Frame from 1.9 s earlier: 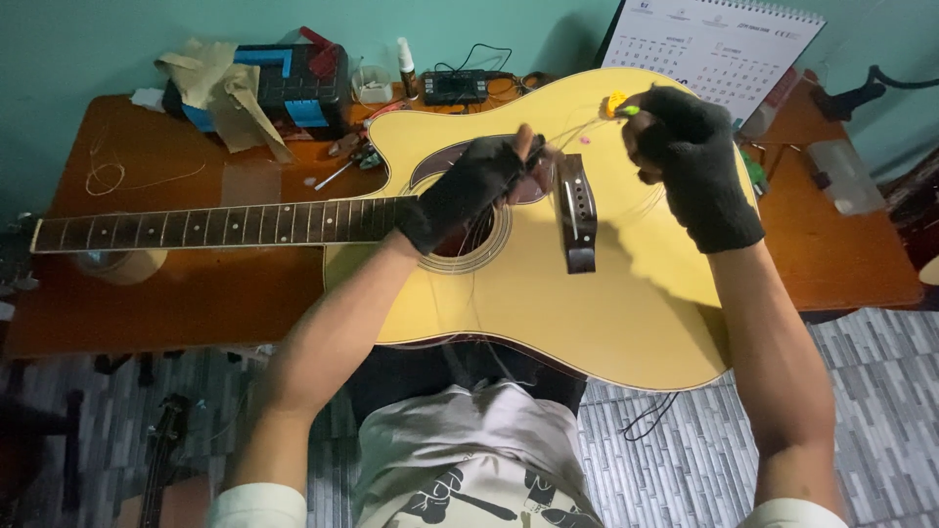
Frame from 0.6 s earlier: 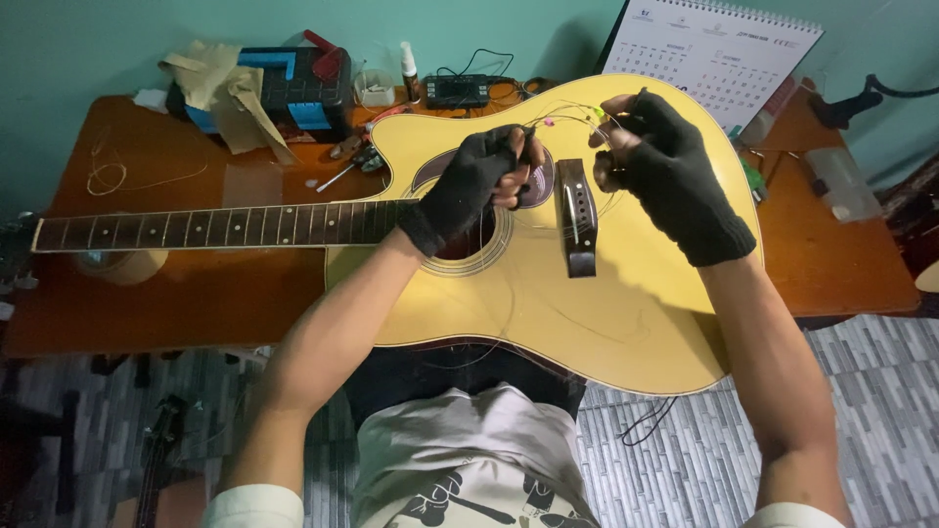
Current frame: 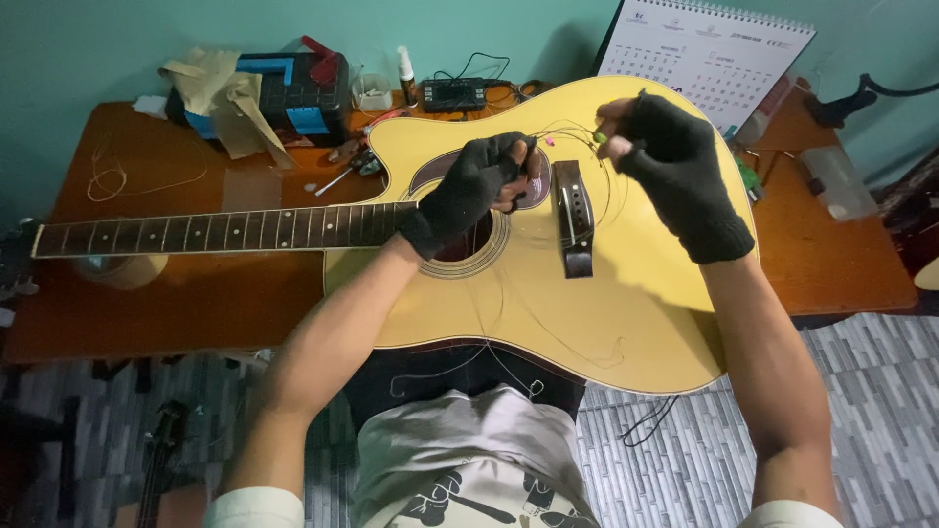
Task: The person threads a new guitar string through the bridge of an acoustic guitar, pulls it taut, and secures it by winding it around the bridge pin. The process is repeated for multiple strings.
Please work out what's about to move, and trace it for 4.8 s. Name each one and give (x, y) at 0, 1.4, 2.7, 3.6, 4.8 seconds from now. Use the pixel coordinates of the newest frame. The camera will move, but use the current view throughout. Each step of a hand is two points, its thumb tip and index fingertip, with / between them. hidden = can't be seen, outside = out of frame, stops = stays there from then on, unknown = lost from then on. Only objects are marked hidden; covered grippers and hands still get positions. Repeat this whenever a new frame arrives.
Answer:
bunch of metal guitar strings with colored ends: (550, 133) (540, 128) (566, 159) (570, 156) (564, 174)
left hand: (529, 149)/(535, 176) (522, 134)/(533, 163) (550, 170)/(554, 182) (553, 167)/(556, 182) (556, 187)/(553, 191)
right hand: (604, 140)/(603, 121) (583, 164)/(604, 112) (596, 154)/(597, 149) (594, 160)/(587, 148) (600, 172)/(599, 158)

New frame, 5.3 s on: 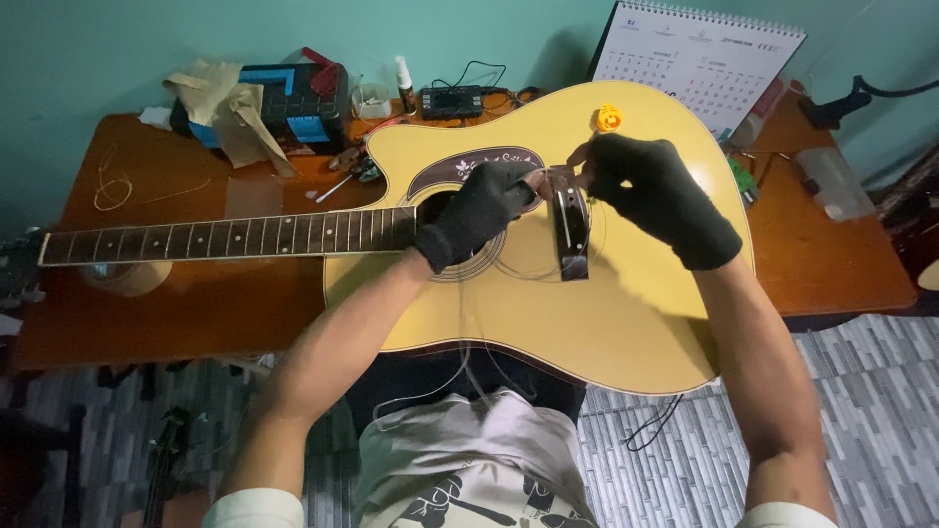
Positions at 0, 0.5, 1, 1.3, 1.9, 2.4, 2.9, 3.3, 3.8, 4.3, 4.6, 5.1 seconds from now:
bunch of metal guitar strings with colored ends: (555, 176) (552, 170) (552, 173) (554, 166) (561, 162) (558, 157) (567, 156) (565, 146) (564, 164) (558, 173) stops
left hand: (541, 177)/(547, 191) (538, 154)/(538, 191) (531, 149)/(551, 167) (533, 150)/(554, 168) (522, 143)/(542, 160) (539, 174)/(544, 163) (549, 210)/(548, 205) (512, 152)/(503, 151) (540, 176)/(542, 171) (545, 189)/(548, 189) (541, 187)/(544, 182) (544, 189)/(551, 191)
right hand: (575, 181)/(568, 159) (577, 168)/(583, 169) (581, 164)/(597, 171) (588, 159)/(595, 162) (610, 159)/(606, 159) (585, 154)/(590, 153) (603, 133)/(607, 129) (616, 119)/(609, 133) (601, 146)/(604, 161) (585, 178)/(591, 190) (588, 185)/(592, 188) (594, 172)/(587, 177)

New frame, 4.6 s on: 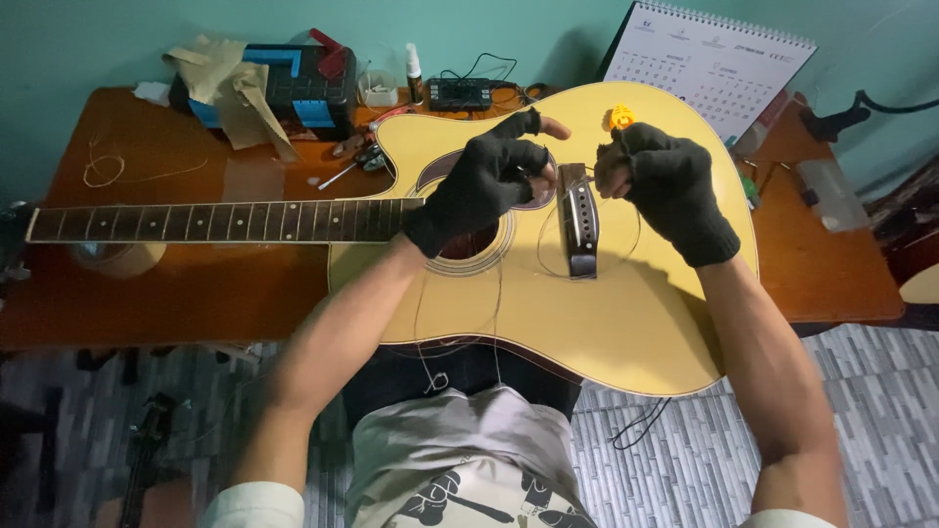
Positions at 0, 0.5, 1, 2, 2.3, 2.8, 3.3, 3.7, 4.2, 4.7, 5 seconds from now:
bunch of metal guitar strings with colored ends: (569, 170) (573, 171) (572, 186) (581, 159) (579, 169) (586, 186) (569, 229) (546, 171) (550, 143) (547, 157) (548, 167)
left hand: (557, 185)/(561, 180) (561, 187)/(568, 189) (567, 195)/(574, 193) (544, 204)/(558, 102) (562, 208)/(577, 192) (545, 206)/(561, 211) (561, 235)/(595, 169) (540, 166)/(569, 124) (541, 159)/(562, 103) (542, 164)/(564, 107) (555, 162)/(558, 103)
right hand: (602, 185)/(606, 188) (609, 173)/(602, 177) (589, 179)/(590, 191) (659, 129)/(635, 156) (622, 149)/(612, 167) (628, 161)/(622, 160) (577, 217)/(572, 203) (635, 154)/(623, 94) (600, 146)/(616, 117) (620, 137)/(649, 125) (536, 203)/(553, 193)

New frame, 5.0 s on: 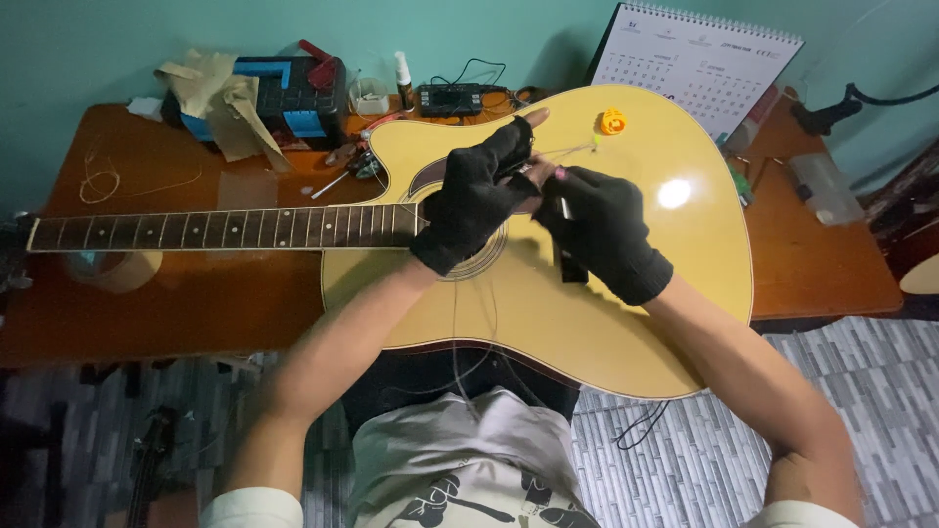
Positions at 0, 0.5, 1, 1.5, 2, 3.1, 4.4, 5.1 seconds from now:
bunch of metal guitar strings with colored ends: (536, 170) (533, 166) (547, 167) (550, 166) (562, 177) (572, 219) (559, 168) (560, 160)
left hand: (542, 165)/(543, 107) (531, 145)/(544, 155) (538, 154)/(558, 141) (549, 179)/(564, 150) (579, 205)/(576, 185) (553, 185)/(557, 164) (509, 139)/(512, 161) (525, 156)/(525, 166)
right hand: (525, 206)/(542, 196) (562, 163)/(548, 194) (588, 145)/(578, 173) (582, 142)/(571, 163) (548, 170)/(549, 160) (567, 236)/(558, 207) (592, 163)/(599, 158) (607, 136)/(606, 145)

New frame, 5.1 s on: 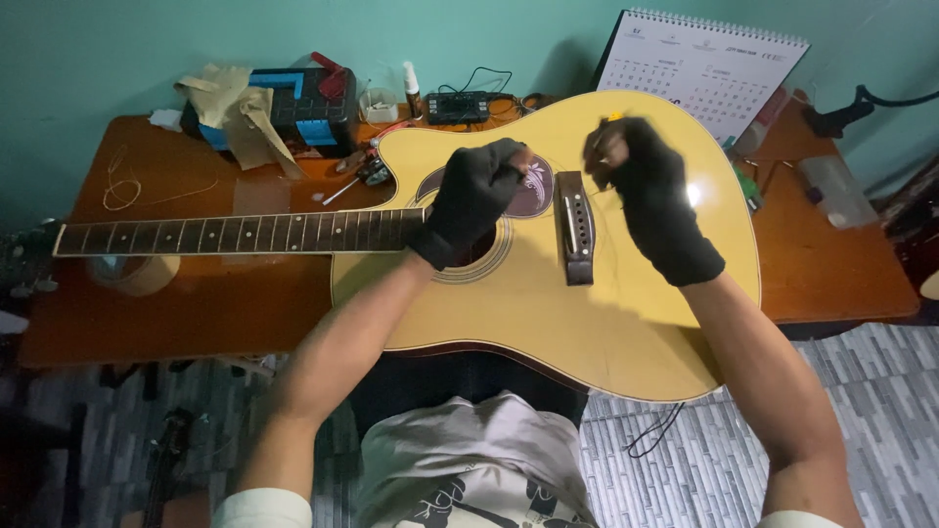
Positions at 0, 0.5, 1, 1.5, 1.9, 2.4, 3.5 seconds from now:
bunch of metal guitar strings with colored ends: (560, 164) (535, 184) (531, 154) (505, 157) (435, 146) (265, 168) (428, 396)
left hand: (526, 161)/(526, 170) (507, 142)/(499, 174) (483, 115)/(488, 146) (423, 82)/(437, 109) (372, 92)/(385, 111) (273, 160)/(260, 152) (272, 392)/(300, 405)
right hand: (605, 139)/(606, 149) (612, 182)/(607, 150) (725, 104)/(641, 71) (840, 76)/(722, 28) (674, 129)/(653, 115) (663, 283)/(645, 256) (502, 350)/(521, 364)

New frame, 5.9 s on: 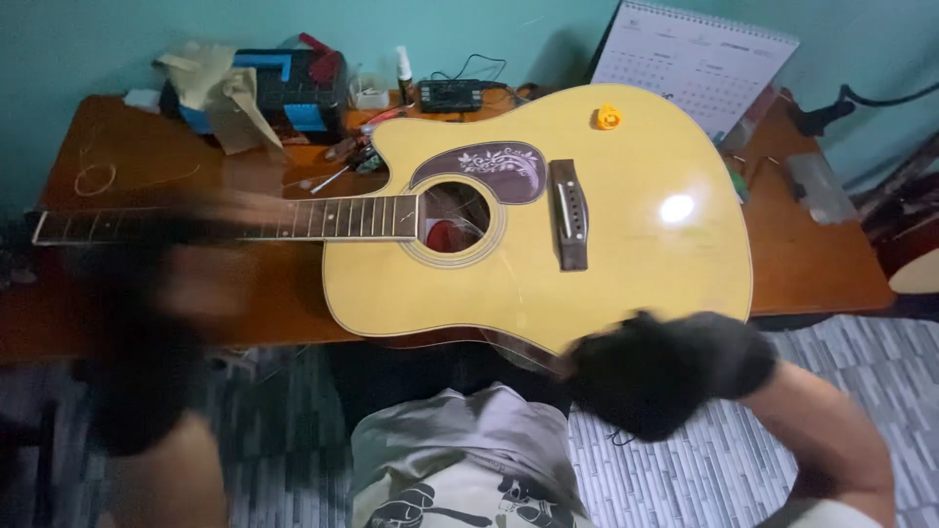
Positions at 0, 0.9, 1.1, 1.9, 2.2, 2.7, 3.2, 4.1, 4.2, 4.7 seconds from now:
bunch of metal guitar strings with colored ends: (514, 349) (547, 320) (544, 309) (541, 305) (536, 298) (539, 270) (542, 275) (560, 295) (563, 296) (524, 368)
left hand: (105, 285)/(162, 277) (605, 312)/(608, 318) (588, 283)/(591, 299) (575, 312)/(569, 335) (562, 308)/(560, 329) (566, 267)/(576, 288) (568, 279)/(581, 298) (574, 309)/(588, 321) (580, 318)/(593, 327) (284, 399)/(308, 356)
right hand: (659, 360)/(667, 358) (564, 379)/(534, 363) (543, 355)/(498, 348) (641, 265)/(601, 225) (674, 243)/(615, 201) (641, 228)/(661, 196) (630, 265)/(672, 200) (570, 314)/(562, 257) (582, 302)/(569, 266) (739, 332)/(732, 368)

